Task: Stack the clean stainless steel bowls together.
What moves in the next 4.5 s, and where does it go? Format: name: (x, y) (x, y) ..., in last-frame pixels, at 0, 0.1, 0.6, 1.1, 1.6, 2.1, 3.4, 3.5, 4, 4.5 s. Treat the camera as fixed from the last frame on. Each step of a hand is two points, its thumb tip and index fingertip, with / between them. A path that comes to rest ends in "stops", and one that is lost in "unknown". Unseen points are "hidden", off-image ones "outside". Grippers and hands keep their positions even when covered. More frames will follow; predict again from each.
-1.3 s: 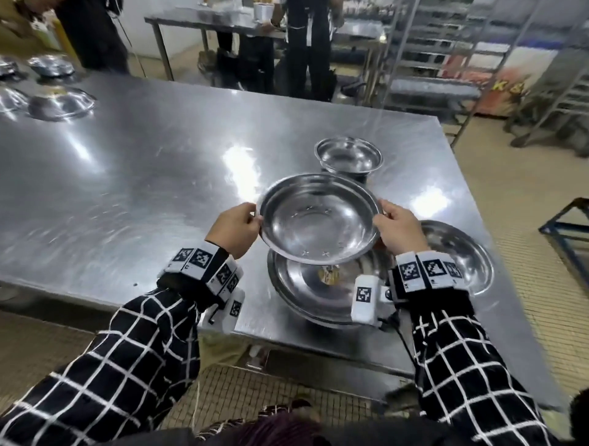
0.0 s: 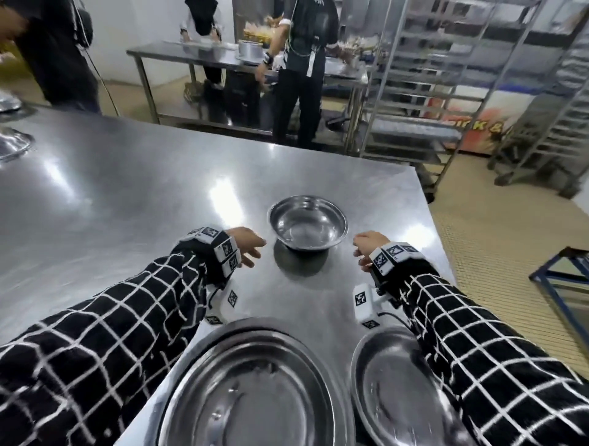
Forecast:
medium steel bowl: (307, 223) (307, 223) (309, 223) (304, 235) (258, 363) (254, 400) (259, 397) stops
small steel bowl: (405, 391) (405, 391) (405, 391) (405, 391) (405, 391) (405, 391) (430, 387) (441, 386) (362, 374) (251, 396)
left hand: (266, 241)/(260, 246) (271, 232)/(264, 238) (280, 232)/(273, 229) (259, 251)/(257, 246) (190, 397)/(199, 364) (185, 428)/(189, 392) (402, 423)/(398, 425) (413, 419)/(404, 414) (288, 371)/(281, 354) (185, 407)/(174, 389)
right hand: (354, 244)/(350, 243) (348, 234)/(349, 237) (337, 237)/(339, 232) (347, 259)/(345, 253) (309, 403)/(310, 375) (316, 445)/(328, 429) (479, 431)/(483, 408) (497, 435)/(498, 406) (446, 441)/(431, 408) (310, 432)/(306, 406)

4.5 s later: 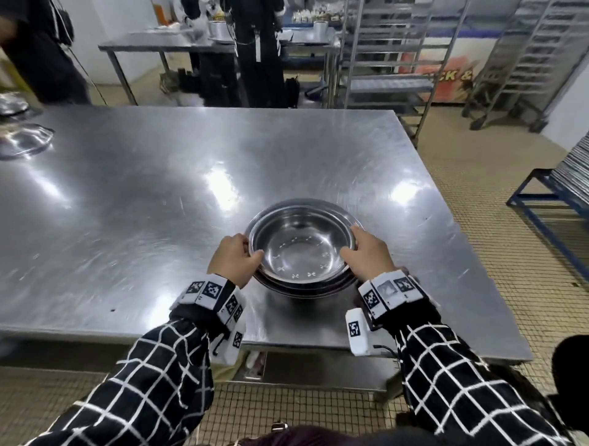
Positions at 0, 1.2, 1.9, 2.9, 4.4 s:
largest steel bowl: (304, 248) (306, 340) outside (324, 373) (321, 351)
wide steel bowl: (304, 248) (306, 325) (326, 437) (324, 364) (321, 341)
medium steel bowl: (303, 246) (308, 333) outside (325, 370) (322, 347)
small steel bowl: (302, 245) (307, 324) (329, 438) (325, 364) (322, 340)
left hand: (263, 250)/(251, 246) (262, 357)/(236, 347) outside (304, 377)/(284, 366) (313, 369)/(299, 341)
right hand: (345, 247)/(340, 238) (363, 352)/(382, 324) outside/(404, 432) (345, 377)/(353, 372) (336, 359)/(346, 344)

